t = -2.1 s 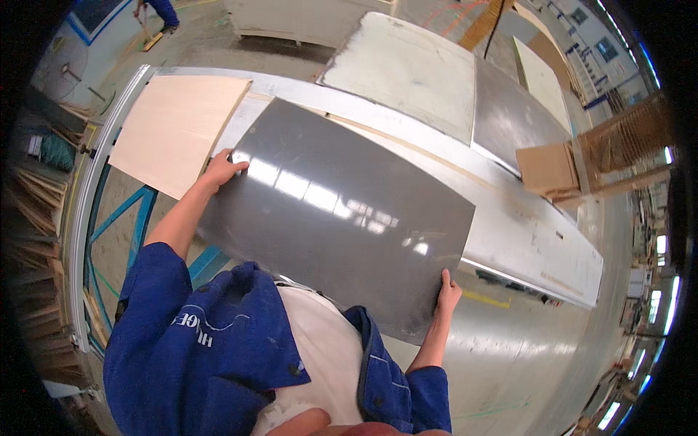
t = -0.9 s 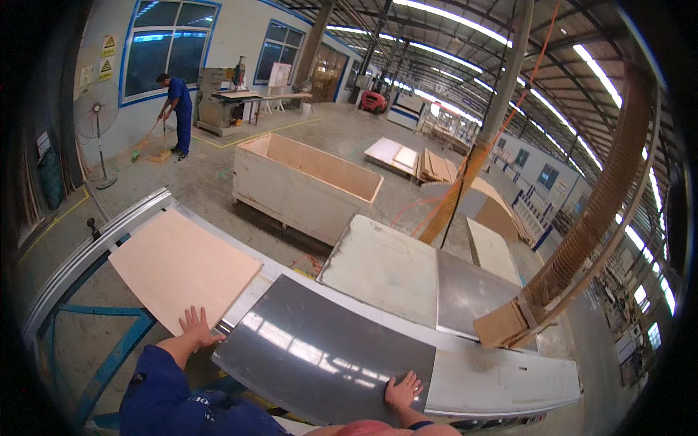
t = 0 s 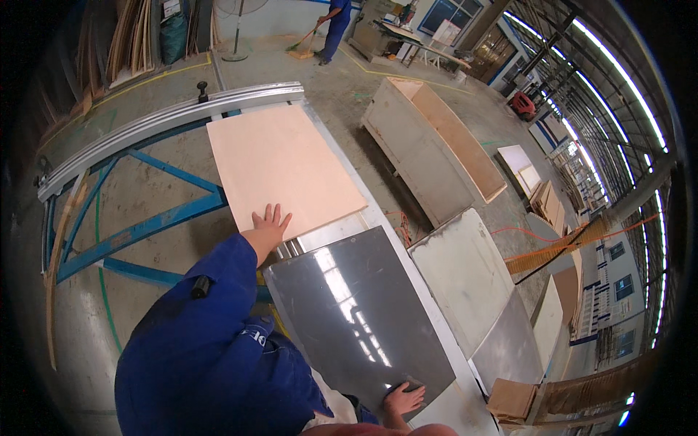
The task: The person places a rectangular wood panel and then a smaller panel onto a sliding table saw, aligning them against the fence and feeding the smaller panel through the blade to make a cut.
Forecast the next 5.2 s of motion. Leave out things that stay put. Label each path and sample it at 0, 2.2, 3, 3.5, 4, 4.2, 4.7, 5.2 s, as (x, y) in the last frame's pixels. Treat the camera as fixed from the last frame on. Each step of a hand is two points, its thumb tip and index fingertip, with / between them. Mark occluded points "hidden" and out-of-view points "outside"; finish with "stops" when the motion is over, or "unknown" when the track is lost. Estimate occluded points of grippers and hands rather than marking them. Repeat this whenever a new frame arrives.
glossy dark gray panel: (358, 316) (366, 329) (366, 329) (366, 329) (362, 339) (361, 336) (349, 335) (357, 339)
light plywood panel: (284, 169) (289, 180) (290, 179) (291, 178) (289, 174) (288, 175) (299, 195) (299, 195)
aluminum sliding saw table with blue frame: (464, 398) (464, 398) (464, 398) (464, 398) (464, 398) (464, 398) (443, 410) (444, 415)

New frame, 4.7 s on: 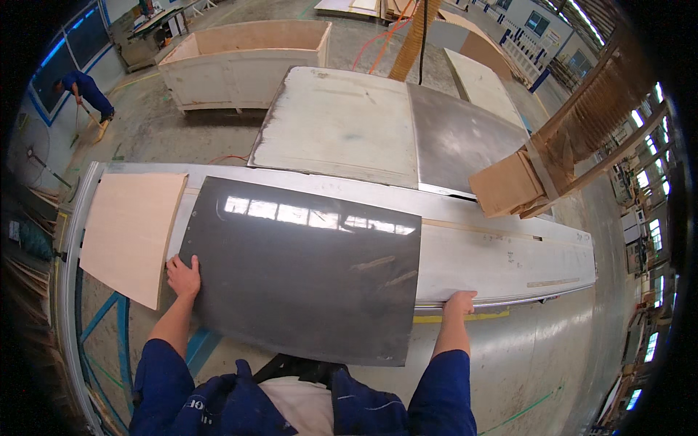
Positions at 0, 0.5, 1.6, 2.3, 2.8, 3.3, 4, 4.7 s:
glossy dark gray panel: (305, 270) (308, 270) (309, 268) (315, 274) (320, 270) (497, 264) stops
aluminum sliding saw table with blue frame: (453, 253) (464, 253) (458, 258) (461, 258) (469, 257) (322, 200) stops
left hand: (192, 259)/(175, 256) (200, 258)/(182, 257) (269, 260)/(266, 239) (282, 276)/(287, 252) (292, 300)/(295, 282) (270, 404)/(268, 397) (285, 432)/(286, 432) (329, 428)/(332, 428)
right hand: (476, 290)/(468, 307) (473, 290)/(473, 304) (475, 291)/(466, 306) (477, 294)/(467, 310) (462, 308)/(455, 320) (448, 379)/(452, 378) unknown

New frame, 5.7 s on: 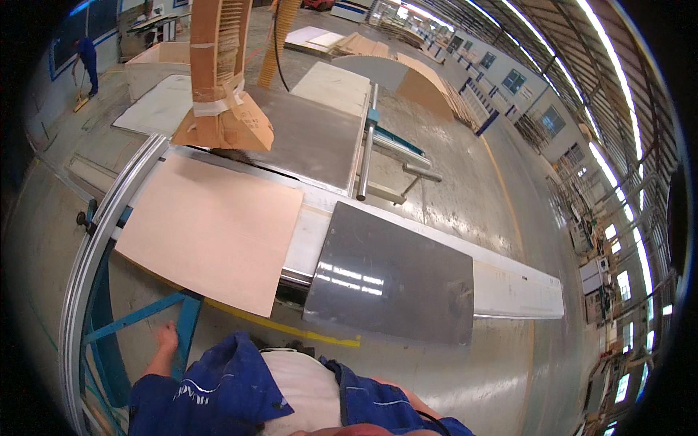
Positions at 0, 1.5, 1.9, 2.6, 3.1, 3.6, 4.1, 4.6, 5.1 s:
aluminum sliding saw table with blue frame: (311, 234) (338, 242) (348, 244) (367, 250) (373, 252) (407, 263) stops
left hand: (168, 320)/(166, 324) (199, 323)/(198, 336) (207, 336)/(204, 345) (236, 343)/(219, 344) (246, 360)/(217, 354) (278, 375)/(251, 372) (297, 365)/(278, 368) (287, 370)/(276, 373) (318, 361)/(308, 363)
right hand: (368, 382)/(357, 385) (383, 403)/(366, 393) (427, 391)/(410, 391) outside (534, 420)/(522, 421) (542, 391)/(535, 390) (521, 388)/(520, 383) (488, 391)/(486, 393) (480, 369)/(465, 377)

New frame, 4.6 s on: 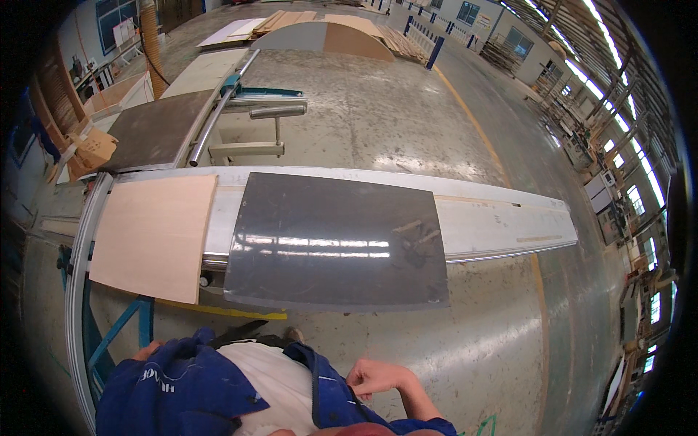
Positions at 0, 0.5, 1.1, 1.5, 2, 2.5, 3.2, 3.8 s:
left hand: (169, 343)/(168, 347) (191, 333)/(190, 337) (175, 338)/(175, 342) (177, 339)/(177, 342) (292, 343)/(297, 336) (211, 310)/(210, 305) (166, 347)/(165, 351) (161, 344)/(157, 348)
right hand: (352, 393)/(358, 394) (344, 354)/(332, 362) (434, 288)/(434, 276) (343, 221)/(362, 210) (452, 167)/(460, 164) (380, 237)/(387, 226) (256, 267)/(258, 247) (257, 267)/(258, 248)

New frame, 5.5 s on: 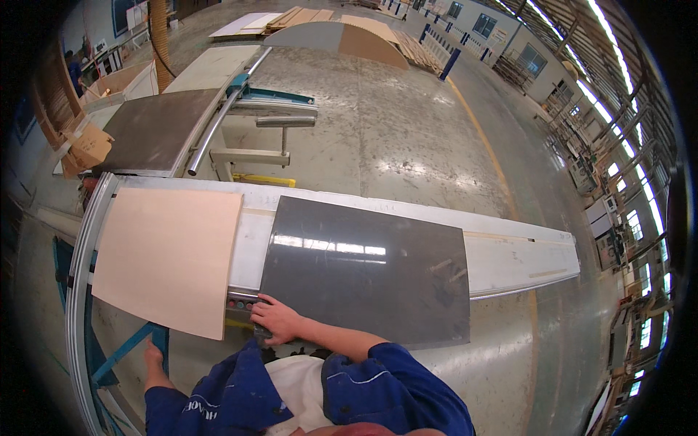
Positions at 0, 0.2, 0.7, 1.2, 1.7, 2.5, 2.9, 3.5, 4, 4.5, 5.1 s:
glossy dark gray panel: (369, 272) (389, 271) (427, 264) (480, 255) (493, 258) (517, 252) (508, 244) stops
light plywood panel: (168, 259) (168, 259) (210, 263) (206, 263) (207, 263) (290, 249) (277, 235) (258, 242) (260, 233) (246, 234) (251, 224)
aluminum sliding saw table with blue frame: (253, 242) (265, 243) (411, 245) stops
left hand: (148, 335)/(153, 348) (162, 341)/(159, 352) (203, 324)/(188, 328) (216, 317)/(203, 324) (203, 310)/(188, 323) (265, 317)/(244, 329) (253, 293)/(232, 304) (280, 349)/(285, 357) (268, 305)/(270, 313) (255, 311)/(247, 307) (241, 309)/(231, 305)
right hand: (265, 342)/(254, 320) (283, 344)/(272, 323) (323, 339)/(315, 320) (413, 324)/(406, 305) (430, 285)/(440, 264) (467, 276)/(478, 261) (452, 258)/(464, 244) (326, 259)/(327, 237) (329, 246)/(331, 226) (329, 258)/(329, 233) (325, 257)/(326, 234)

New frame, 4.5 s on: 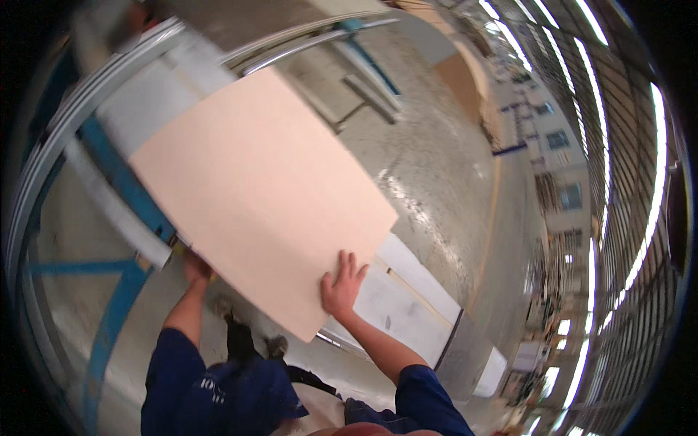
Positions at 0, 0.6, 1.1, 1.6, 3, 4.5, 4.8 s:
light plywood panel: (264, 198) (275, 195) (272, 200) (270, 192) (238, 153) (234, 132) (237, 134)
aluminum sliding saw table with blue frame: (404, 305) (404, 305) (400, 305) (394, 292) (363, 273) stops
left hand: (208, 257)/(201, 246) (195, 247)/(187, 235) (118, 286)/(113, 289) (118, 278)/(108, 285) (179, 308)/(169, 301) (234, 251)/(212, 225) (239, 247)/(214, 227)
right hand: (328, 276)/(346, 252) (325, 273)/(342, 251) (323, 267)/(342, 246) (308, 259)/(329, 236) (258, 237)/(256, 216) (254, 218)/(252, 200) (275, 200)/(279, 182)

